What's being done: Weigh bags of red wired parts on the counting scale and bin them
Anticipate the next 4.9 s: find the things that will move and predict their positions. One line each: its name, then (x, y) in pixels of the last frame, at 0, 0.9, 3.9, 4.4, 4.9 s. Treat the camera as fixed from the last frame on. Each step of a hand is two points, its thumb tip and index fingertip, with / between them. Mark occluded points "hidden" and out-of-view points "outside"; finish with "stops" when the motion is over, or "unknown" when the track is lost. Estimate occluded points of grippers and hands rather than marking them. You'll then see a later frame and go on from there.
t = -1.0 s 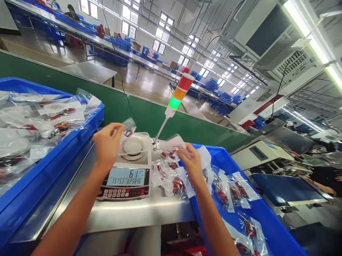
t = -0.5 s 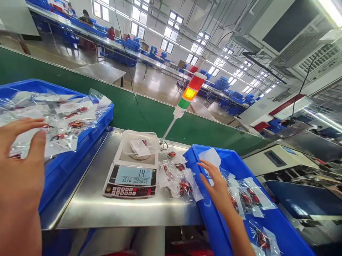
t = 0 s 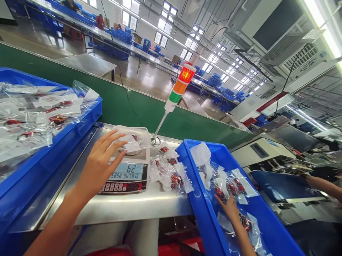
clear bag of red wired parts: (130, 143) (113, 120) hidden hidden hidden
clear bag of red wired parts: (220, 188) (168, 151) hidden hidden hidden
clear bag of red wired parts: hidden hidden (133, 143) (132, 140) outside
clear bag of red wired parts: hidden hidden (232, 209) (213, 161) (126, 142)
left hand: (124, 151)/(129, 145) (99, 115)/(99, 113) (125, 151)/(127, 147) (123, 130)/(126, 131) outside
right hand: (215, 195)/(228, 194) (166, 153)/(167, 142) (228, 209)/(227, 206) (205, 172)/(212, 159) (151, 152)/(133, 138)

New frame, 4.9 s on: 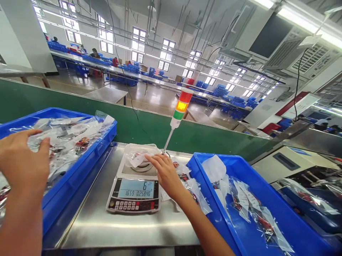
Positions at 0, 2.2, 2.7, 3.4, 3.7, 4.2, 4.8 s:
clear bag of red wired parts: (138, 159) (67, 161) hidden hidden hidden hidden hidden
clear bag of red wired parts: hidden (144, 160) (144, 160) (147, 159) (119, 143) (159, 231) (190, 249)
clear bag of red wired parts: hidden hidden (252, 205) (222, 171) (153, 152) (142, 153) (142, 153)
left hand: (52, 136)/(45, 128) (80, 155)/(81, 151) (145, 166)/(146, 166) (149, 154)/(151, 155) (113, 138)/(114, 138) (157, 202)/(154, 209) (163, 223)/(165, 232)
right hand: (161, 167)/(144, 154) (219, 177)/(215, 169) (246, 213)/(245, 210) (238, 175)/(236, 178) (165, 152)/(162, 153) (171, 217)/(164, 229) (201, 239)/(194, 246)

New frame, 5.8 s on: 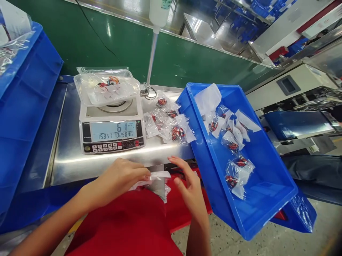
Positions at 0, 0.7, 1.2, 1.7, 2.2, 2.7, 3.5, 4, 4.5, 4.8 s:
clear bag of red wired parts: (154, 182) (165, 170) (189, 158) (198, 155) (198, 148) (191, 148) (173, 169) (174, 151) (175, 131) (153, 96)
clear bag of red wired parts: (107, 86) (107, 86) (107, 86) (107, 86) (107, 86) (107, 86) (107, 86) (107, 86) (115, 91) (113, 93)
left hand: (147, 174)/(148, 183) (162, 170)/(162, 164) (160, 158)/(163, 159) (180, 170)/(176, 158) (181, 162)/(176, 154) (180, 157)/(178, 151) (168, 163)/(162, 170) (151, 129)/(148, 137) (118, 67)/(114, 60) (115, 69)/(110, 62)
right hand: (171, 175)/(168, 161) (182, 159)/(177, 161) (199, 167)/(194, 164) (213, 173)/(206, 165) (214, 167)/(205, 157) (204, 165)/(198, 155) (172, 174)/(169, 171) unknown

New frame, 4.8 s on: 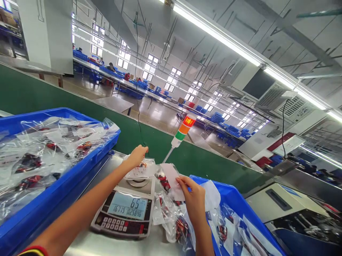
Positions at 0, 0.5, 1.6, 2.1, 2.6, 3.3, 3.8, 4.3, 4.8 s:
clear bag of red wired parts: (169, 181) (169, 179) (138, 172) (138, 172) (138, 172) (139, 170) (139, 173) (133, 153) (157, 209)
clear bag of red wired parts: (140, 169) (141, 168) (74, 130) hidden hidden hidden hidden hidden hidden
clear bag of red wired parts: hidden hidden hidden hidden (233, 225) (233, 239) (245, 246) (165, 160) (137, 166)
left hand: (148, 156)/(147, 151) (146, 156)/(145, 152) (100, 121)/(101, 120) (145, 170)/(145, 170) (147, 178)/(147, 173) (148, 167)/(145, 167) (146, 173)/(145, 172) (127, 151)/(128, 151) (156, 190)/(153, 188)
right hand: (177, 175)/(173, 180) (175, 173)/(172, 178) (158, 186)/(156, 180) unknown

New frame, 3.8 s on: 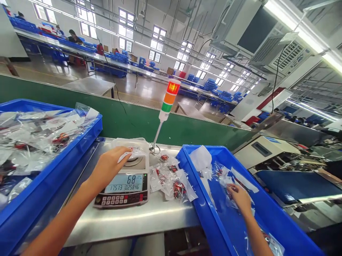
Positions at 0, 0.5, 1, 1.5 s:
clear bag of red wired parts: (131, 154) (119, 137) (154, 181) (169, 190)
clear bag of red wired parts: (231, 192) (150, 137) (125, 149) (125, 149)
left hand: (131, 154)/(132, 153) (104, 136)/(106, 136) (143, 168)/(142, 166) (164, 203)/(164, 203)
right hand: (227, 186)/(226, 186) (156, 147)/(152, 140) (157, 187)/(156, 180) (176, 198)/(181, 192)

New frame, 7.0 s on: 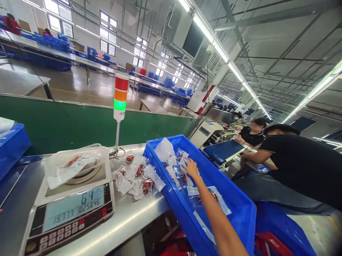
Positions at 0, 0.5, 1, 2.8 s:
clear bag of red wired parts: (174, 169) (175, 170) (193, 186) (82, 168)
right hand: (181, 164)/(183, 158) (172, 172)/(173, 166) (202, 180)/(200, 182) (190, 166)/(189, 167)

